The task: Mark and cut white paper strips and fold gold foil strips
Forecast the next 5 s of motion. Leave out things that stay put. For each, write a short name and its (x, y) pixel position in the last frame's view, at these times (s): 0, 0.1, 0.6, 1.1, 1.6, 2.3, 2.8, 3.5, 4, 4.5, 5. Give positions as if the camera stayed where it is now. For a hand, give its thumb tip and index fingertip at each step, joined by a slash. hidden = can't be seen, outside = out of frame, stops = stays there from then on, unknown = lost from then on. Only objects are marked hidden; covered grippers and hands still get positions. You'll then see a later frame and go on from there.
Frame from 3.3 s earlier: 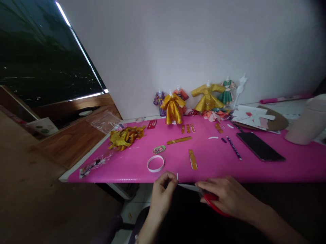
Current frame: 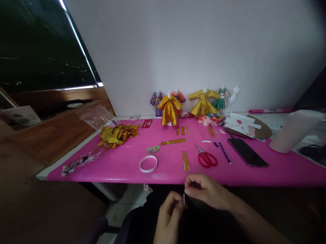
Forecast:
thin white paper strip: (184, 199) (183, 198) (184, 202) (181, 147) (181, 142) (179, 148) (185, 158) (201, 211) (197, 212) (200, 206) (197, 204)
wide gold foil strip with white edges: (186, 161) (186, 161) (186, 161) (186, 161) (186, 161) (186, 173) (196, 201) (191, 208) (191, 208) (188, 205) (191, 205)
left hand: (183, 200)/(184, 209) (181, 200)/(184, 207) (182, 203)/(184, 210) (179, 200)/(182, 202) (179, 201)/(181, 203) (181, 192)/(177, 181) (212, 222)/(205, 214) (204, 218)/(201, 213) (202, 214)/(203, 221) (198, 211)/(198, 220) (209, 220)/(205, 217)
right hand: (187, 190)/(190, 193) (186, 186)/(189, 190) (186, 197)/(187, 199) (186, 157)/(182, 154) (181, 150)/(180, 145) (189, 167)/(181, 153) (194, 178)/(186, 163) (203, 205)/(205, 207) (196, 206)/(199, 208) (198, 197)/(201, 200) (196, 199)/(200, 201)

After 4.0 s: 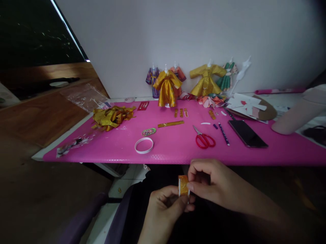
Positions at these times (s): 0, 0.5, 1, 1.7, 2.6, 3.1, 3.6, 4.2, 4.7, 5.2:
left hand: (194, 193)/(195, 199) (190, 191)/(189, 198) (201, 200)/(197, 196) (198, 191)/(200, 202) (204, 197)/(201, 202) (203, 198)/(201, 204) (204, 196)/(201, 204) (200, 194)/(200, 205) stops
right hand: (188, 186)/(191, 188) (190, 179)/(194, 182) (189, 180)/(193, 183) (189, 186)/(197, 188) (193, 186)/(196, 189) (192, 186)/(195, 189) (192, 186)/(194, 189) (192, 186)/(193, 190) (191, 186)/(192, 189) (188, 183)/(189, 184)

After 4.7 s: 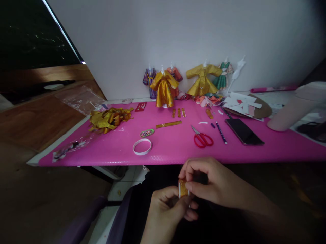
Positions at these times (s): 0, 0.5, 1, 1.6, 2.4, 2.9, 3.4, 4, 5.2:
thin white paper strip: (189, 192) (188, 192) (181, 188) (182, 188) (182, 188) stops
wide gold foil strip with white edges: (183, 188) (183, 188) (176, 186) (177, 184) stops
left hand: (197, 194)/(198, 204) (198, 194)/(197, 204) (185, 191)/(187, 197) (187, 191)/(188, 198) (187, 190)/(188, 199) (186, 191)/(188, 201) (186, 190)/(188, 199) (186, 190)/(189, 199) (189, 193)/(188, 196)
right hand: (189, 185)/(190, 188) (186, 182)/(187, 184) (181, 177)/(189, 189) (178, 178)/(179, 188) (180, 180)/(184, 191) (181, 180)/(184, 192) (182, 180)/(183, 192) (181, 181)/(186, 192) (182, 181)/(187, 192)

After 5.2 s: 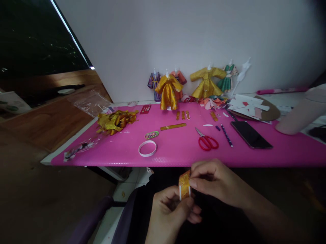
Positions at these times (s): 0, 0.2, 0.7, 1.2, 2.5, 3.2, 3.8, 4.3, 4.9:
left hand: (196, 195)/(194, 198) (194, 192)/(194, 200) (192, 189)/(195, 200) (193, 188)/(196, 201) (193, 196)/(196, 206) (187, 195)/(195, 211) (193, 196)/(198, 212) (194, 199)/(198, 218) (196, 204)/(201, 223)
right hand: (189, 183)/(193, 195) (188, 182)/(192, 193) (188, 182)/(191, 194) (188, 188)/(191, 194) (186, 186)/(193, 191) (184, 175)/(189, 184) (184, 182)/(190, 189) (185, 179)/(193, 187) (186, 176)/(195, 184)

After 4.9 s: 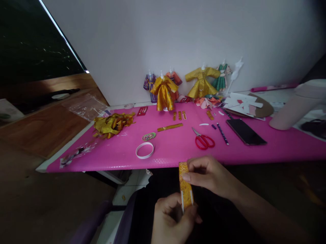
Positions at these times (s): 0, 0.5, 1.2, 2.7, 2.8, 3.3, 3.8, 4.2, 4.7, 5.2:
left hand: (193, 204)/(198, 222) (196, 205)/(202, 225) (199, 211)/(204, 219) (185, 197)/(191, 215) (185, 198)/(191, 217) (182, 195)/(188, 215) (190, 196)/(193, 213) (191, 203)/(196, 220) (194, 207)/(199, 222) (191, 205)/(196, 220)
right hand: (182, 176)/(191, 184) (184, 168)/(192, 177) (184, 168)/(192, 177) (183, 178)/(192, 185) (182, 179)/(192, 186) (180, 186)/(188, 194) (180, 187)/(186, 194) (182, 181)/(189, 187) (184, 174)/(194, 182) (185, 169)/(195, 177)

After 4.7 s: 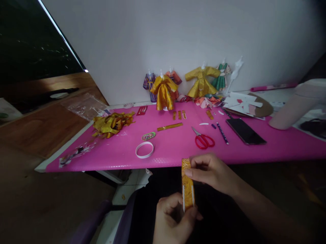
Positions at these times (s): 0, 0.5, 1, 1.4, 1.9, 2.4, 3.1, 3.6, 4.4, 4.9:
wide gold foil strip with white edges: (188, 186) (189, 184) (189, 187) (188, 187) (186, 185) (182, 177) (180, 173) (182, 170) (179, 146) (178, 145)
left hand: (194, 207)/(199, 221) (191, 205)/(196, 219) (186, 201)/(193, 218) (186, 199)/(194, 216) (192, 202)/(195, 216) (182, 190)/(184, 203) (174, 184)/(176, 195) (169, 183)/(180, 195) (148, 169)/(148, 166) (150, 163)/(150, 159)
right hand: (184, 173)/(194, 181) (185, 169)/(195, 177) (185, 171)/(194, 180) (184, 174)/(194, 182) (182, 172)/(191, 179) (185, 168)/(186, 167) (184, 164)/(187, 165) (184, 160)/(189, 160) (178, 139)/(178, 139) (179, 139)/(179, 137)

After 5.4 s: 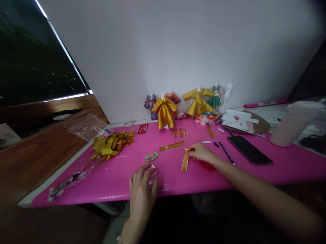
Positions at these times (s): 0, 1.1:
wide gold foil strip with white edges: (185, 160) (197, 135)
left hand: (154, 176)/(156, 171) (192, 142)/(192, 138)
right hand: (185, 153)/(185, 151) (197, 130)/(200, 134)

